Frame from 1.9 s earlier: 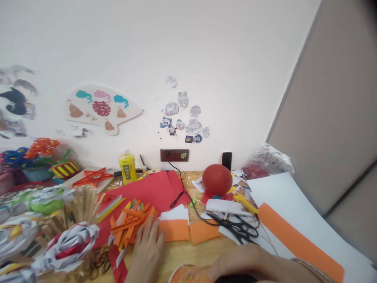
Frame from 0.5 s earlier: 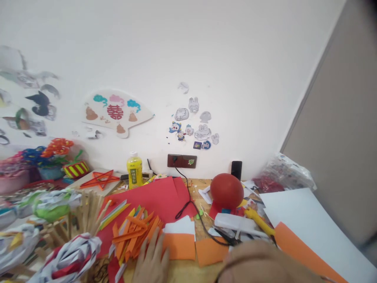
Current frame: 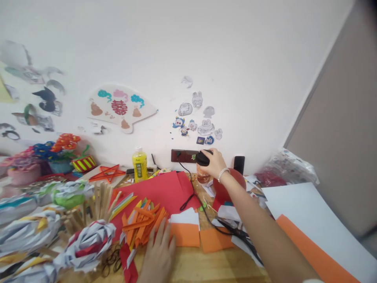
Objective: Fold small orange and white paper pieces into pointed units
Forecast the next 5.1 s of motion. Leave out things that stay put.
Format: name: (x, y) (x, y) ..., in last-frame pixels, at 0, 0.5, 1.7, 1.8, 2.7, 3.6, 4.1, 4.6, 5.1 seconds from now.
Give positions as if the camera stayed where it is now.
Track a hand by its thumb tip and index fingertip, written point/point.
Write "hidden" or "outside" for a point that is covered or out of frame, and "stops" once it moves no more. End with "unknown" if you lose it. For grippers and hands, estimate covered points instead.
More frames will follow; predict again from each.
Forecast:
paper cup with black lid: (204, 167) (197, 171) (200, 171) stops
small orange paper piece: (216, 240) (216, 240) (214, 238) (215, 238) (208, 272) stops
left hand: (170, 244)/(172, 239) (174, 244)/(178, 237) (176, 242)/(177, 247) (180, 246)/(181, 247) outside outside stops
right hand: (201, 166)/(201, 151) (193, 166)/(198, 153) (219, 252)/(209, 242) (219, 253)/(209, 241) (215, 273)/(215, 279) (211, 269)/(214, 271) (212, 267)/(213, 266) stops

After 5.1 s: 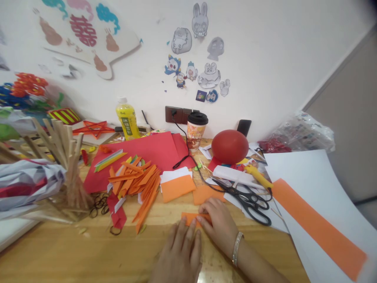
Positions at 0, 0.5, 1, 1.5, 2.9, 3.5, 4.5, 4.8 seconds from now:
small orange paper piece: (196, 219) (199, 220) (197, 219) (199, 215) (202, 228) (200, 222) stops
left hand: (203, 258)/(199, 233) (204, 261)/(199, 233) (189, 253)/(196, 230) (191, 244)/(197, 224) (201, 245)/(203, 250) (198, 235)/(198, 241) (197, 234)/(196, 243) (197, 232)/(197, 239)
right hand: (200, 216)/(200, 217) (212, 218)/(213, 214) (214, 223)/(212, 215) (211, 223)/(213, 222) (209, 243)/(208, 246) (204, 236)/(208, 232) (206, 241)/(209, 240) (204, 236)/(208, 236)

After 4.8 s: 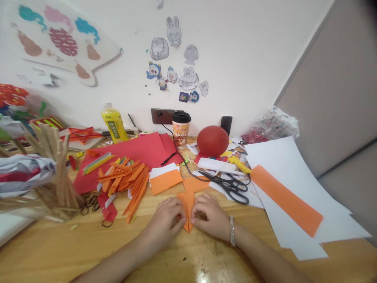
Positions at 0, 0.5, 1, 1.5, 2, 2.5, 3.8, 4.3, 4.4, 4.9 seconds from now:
small orange paper piece: (187, 210) (187, 209) (186, 208) (186, 206) (186, 205) (187, 205) (191, 222) (185, 213) stops
left hand: (184, 217)/(183, 223) (184, 216)/(183, 223) (185, 218)/(183, 222) (186, 215)/(183, 220) (185, 216)/(183, 220) (185, 217)/(183, 219) (172, 234)/(187, 243) (181, 226)/(187, 230) (182, 228)/(188, 232) (180, 227)/(185, 225)
right hand: (191, 221)/(194, 220) (194, 217)/(194, 218) (194, 216)/(194, 218) (193, 214)/(193, 217) (189, 222)/(192, 217) (191, 222)/(191, 213) (206, 200)/(203, 192) (193, 223)/(190, 226) (190, 223)/(190, 228) (192, 220)/(194, 226)

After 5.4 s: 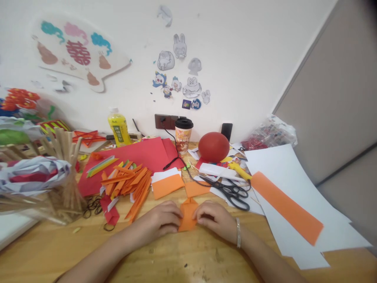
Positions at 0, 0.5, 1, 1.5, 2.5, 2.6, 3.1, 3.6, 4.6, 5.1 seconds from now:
left hand: (181, 232)/(183, 232) (183, 228)/(185, 233) (181, 239)/(185, 230) (181, 232)/(185, 231) (186, 236)/(187, 230) (186, 230)/(187, 229) (187, 222)/(186, 229) (187, 219)/(185, 223) (187, 218)/(184, 221) (183, 212)/(182, 208)
right hand: (196, 219)/(196, 224) (194, 224)/(198, 227) (194, 227)/(197, 226) (195, 223)/(198, 227) (196, 214)/(200, 216) (196, 214)/(200, 216) (194, 221)/(197, 225) (196, 220)/(196, 222) (200, 214)/(196, 212) (195, 228)/(192, 213)

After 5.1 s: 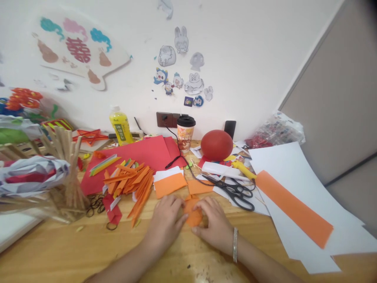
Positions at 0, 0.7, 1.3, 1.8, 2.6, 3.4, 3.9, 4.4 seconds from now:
left hand: (185, 212)/(185, 208) (185, 214)/(185, 218) (185, 215)/(180, 223) (185, 215)/(181, 222) (183, 209)/(183, 216) (177, 218)/(183, 214) (182, 222)/(190, 214) (183, 218)/(186, 219)
right hand: (198, 228)/(195, 213) (202, 218)/(202, 214) (197, 235)/(194, 220) (211, 203)/(210, 208) (200, 209)/(204, 214) (205, 212)/(203, 205) (200, 221)/(190, 216) (200, 213)/(201, 215)

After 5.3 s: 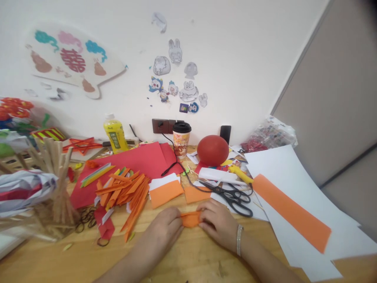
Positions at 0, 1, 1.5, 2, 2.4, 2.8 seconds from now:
left hand: (181, 223)/(183, 230) (180, 224)/(188, 227) (186, 225)/(191, 227) (183, 216)/(182, 215) (187, 259)/(192, 226) (169, 247)/(176, 234)
right hand: (201, 222)/(201, 225) (204, 219)/(203, 214) (197, 218)/(197, 223) (199, 215)/(204, 217) (203, 215)/(204, 213) (209, 213)/(208, 215)

